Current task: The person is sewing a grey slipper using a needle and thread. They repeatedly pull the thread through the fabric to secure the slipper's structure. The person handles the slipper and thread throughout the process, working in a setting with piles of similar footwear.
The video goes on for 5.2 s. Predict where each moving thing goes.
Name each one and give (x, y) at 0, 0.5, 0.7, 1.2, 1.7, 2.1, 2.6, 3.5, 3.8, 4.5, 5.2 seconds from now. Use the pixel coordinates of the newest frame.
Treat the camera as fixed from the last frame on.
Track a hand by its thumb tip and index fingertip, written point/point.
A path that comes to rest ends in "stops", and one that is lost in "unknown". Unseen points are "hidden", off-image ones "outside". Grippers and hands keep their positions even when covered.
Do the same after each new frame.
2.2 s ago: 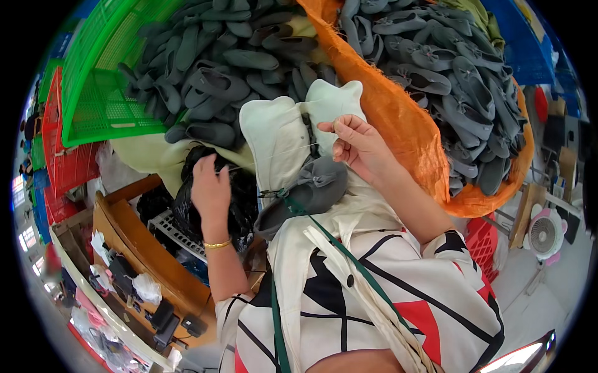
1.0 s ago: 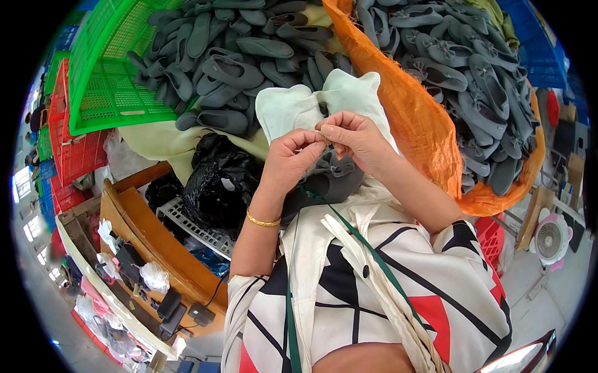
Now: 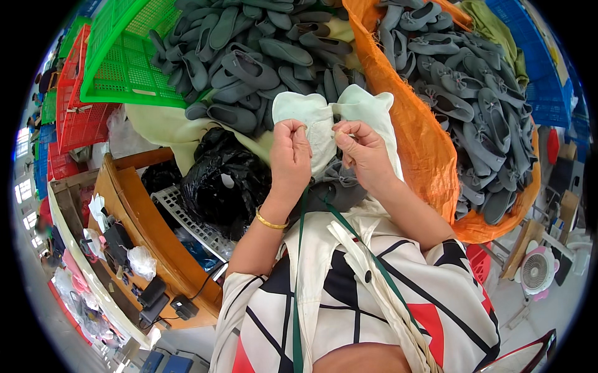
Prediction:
metal thread snips: (293, 178) (293, 178) (293, 178) (293, 178) (293, 178) (293, 178) (293, 178) (307, 172) (320, 160) (315, 176) (312, 195)
grey sewing thread: (320, 130) (324, 137) (320, 148) (275, 135) (271, 144) (326, 146) (324, 153) (304, 158) (305, 153) (298, 162) (322, 149)
left hand: (302, 129)/(305, 128) (307, 133)/(312, 133) (301, 150)/(309, 150) (234, 154)/(237, 158) (221, 161)/(226, 165) (272, 164)/(273, 168) (285, 170)/(281, 173) (287, 166)/(285, 168) (288, 164)/(288, 170) (291, 162)/(294, 168) (255, 148)/(251, 138)
right hand: (339, 135)/(339, 135) (344, 127)/(339, 132) (339, 131)/(335, 136) (349, 94)/(345, 100) (340, 116)/(342, 118) (381, 122)/(378, 129) (378, 143)/(380, 140) (318, 191)/(315, 182) (318, 167)/(320, 167) (310, 166)/(308, 180) (343, 165)/(346, 161)

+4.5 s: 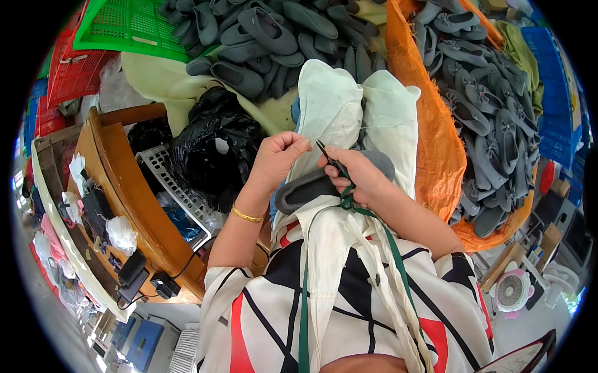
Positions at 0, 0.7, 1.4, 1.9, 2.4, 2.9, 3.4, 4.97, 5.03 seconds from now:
metal thread snips: (331, 160) (333, 175) stops
sewing needle: hidden hidden (393, 130) (377, 134) (373, 131) hidden hidden hidden hidden
grey sewing thread: (316, 142) (346, 133) (377, 125) (369, 134) (365, 126) (355, 118) (320, 105) (284, 119) (282, 119)
left hand: (308, 141)/(309, 147) (267, 117)/(264, 105) (355, 127)/(358, 120) (370, 139)/(371, 137) (356, 118)/(357, 126) (343, 119)/(345, 124) (244, 128)/(248, 135) (224, 134)/(234, 139) (229, 134)/(241, 140)
right hand: (328, 149)/(324, 164) (367, 156)/(369, 152) (399, 128)/(398, 137) (384, 128)/(385, 138) (382, 126)/(379, 131) (373, 110)/(364, 116) (437, 72)/(427, 69) (338, 106)/(334, 106) (335, 105)/(330, 104)

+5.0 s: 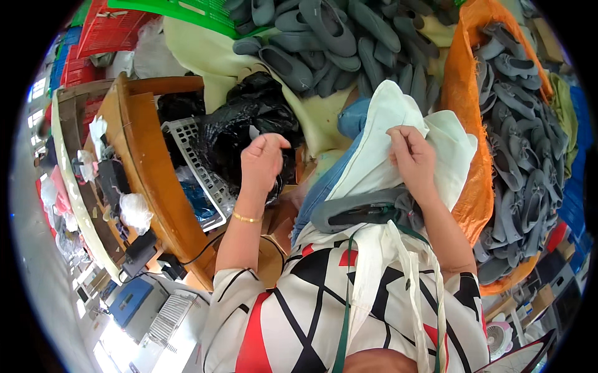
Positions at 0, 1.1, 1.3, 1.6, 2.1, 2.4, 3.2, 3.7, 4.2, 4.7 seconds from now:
sewing needle: hidden (418, 140) (403, 165) (396, 172) (385, 168) (390, 172) (366, 182) (360, 161) (360, 156) (372, 157)
grey sewing thread: (336, 135) (389, 140) (391, 162) (387, 152) (382, 156) (387, 175) (375, 163) (375, 176) (376, 186) (378, 183)
left hand: (275, 135)/(286, 144) (262, 129)/(277, 144) (367, 140)/(374, 152) (384, 166)/(387, 184) (379, 171)/(383, 184) (377, 172)/(382, 185) (369, 196)/(369, 178) (355, 161)/(359, 159) (363, 162)/(364, 166) (374, 161)/(375, 163)
right hand: (395, 136)/(390, 133) (424, 142)/(419, 144) (413, 170)/(408, 175) (410, 169)/(401, 174) (397, 172)/(393, 168) (407, 167)/(394, 169) (377, 188)/(380, 184) (382, 195)/(384, 193) (396, 191)/(398, 189) (389, 185)/(387, 182)

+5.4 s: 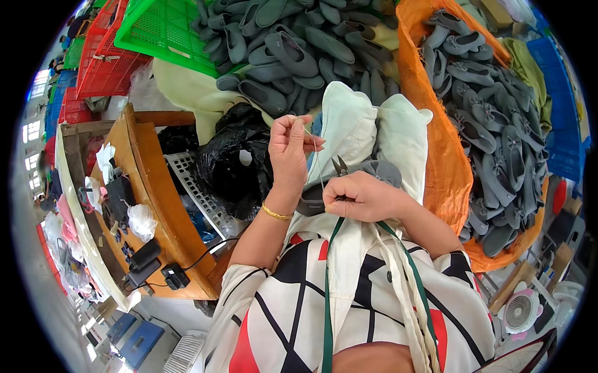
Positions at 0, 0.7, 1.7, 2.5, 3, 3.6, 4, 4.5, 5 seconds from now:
sewing needle: (296, 118) (301, 118) (318, 144) (310, 111) (302, 129) (336, 26) hidden hidden hidden
grey sewing thread: (317, 159) (317, 145) (318, 154) (302, 136) (260, 165) (228, 125) (273, 89) (306, 68) (326, 98)
left hand: (298, 121)/(300, 121) (301, 121)/(303, 123) (315, 134)/(316, 135) (296, 141)/(297, 144) (214, 195)/(223, 189) (147, 211)/(161, 217) (216, 163)/(223, 173) (223, 157)/(228, 160) (241, 154)/(239, 156)
right hand: (332, 207)/(336, 204) (351, 186)/(354, 184) (326, 159)/(325, 156) (306, 134)/(309, 140) (299, 140)/(303, 140) (305, 55)/(304, 53) (337, 84)/(330, 83) unknown

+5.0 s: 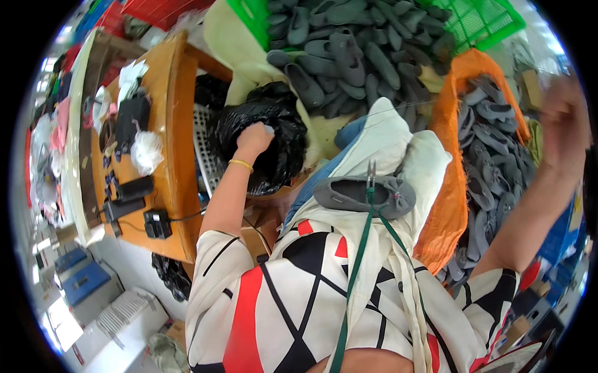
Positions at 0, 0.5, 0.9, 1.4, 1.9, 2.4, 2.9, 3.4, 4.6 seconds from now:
sewing needle: hidden (461, 89) (499, 121) (542, 193) (541, 217) (531, 234) hidden hidden hidden
grey sewing thread: (397, 106) (424, 111) (441, 129) (447, 141) (446, 147) (430, 158) (437, 168) (413, 157) (394, 140)
left hand: (272, 127)/(268, 128) (414, 106)/(415, 117) (394, 119)/(383, 130) (353, 105)/(350, 113) (384, 100)/(380, 113) (340, 102)/(338, 108) (359, 126)/(356, 132) (382, 156)/(379, 163) (382, 146)/(379, 145)
right hand: (546, 77)/(541, 81) (459, 108)/(450, 112) (495, 127)/(488, 127) (543, 198)/(544, 193) (541, 228)/(541, 227) (528, 243)/(528, 240) (468, 202)/(469, 198) (418, 193)/(422, 186) (405, 142)/(409, 141)

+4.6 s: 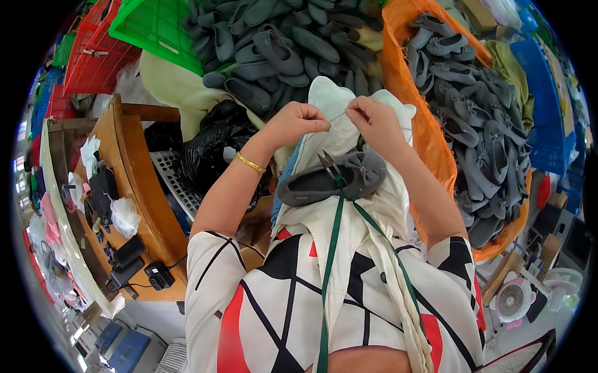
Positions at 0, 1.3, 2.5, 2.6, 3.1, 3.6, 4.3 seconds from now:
grey sewing thread: (337, 117) (328, 117) (336, 121) (335, 121) (341, 135) (342, 128) (345, 126)
left hand: (327, 127)/(325, 128) (321, 109)/(322, 110) (322, 114)/(325, 120) (317, 111)/(321, 119) (335, 141)/(336, 146) (339, 134)/(328, 133) (338, 132)/(338, 118)
right hand: (348, 114)/(352, 111) (321, 136)/(321, 145) (347, 131)/(346, 130) (346, 136)/(347, 132) (351, 128)/(353, 130) (349, 127)/(352, 130) (354, 129)/(354, 133)

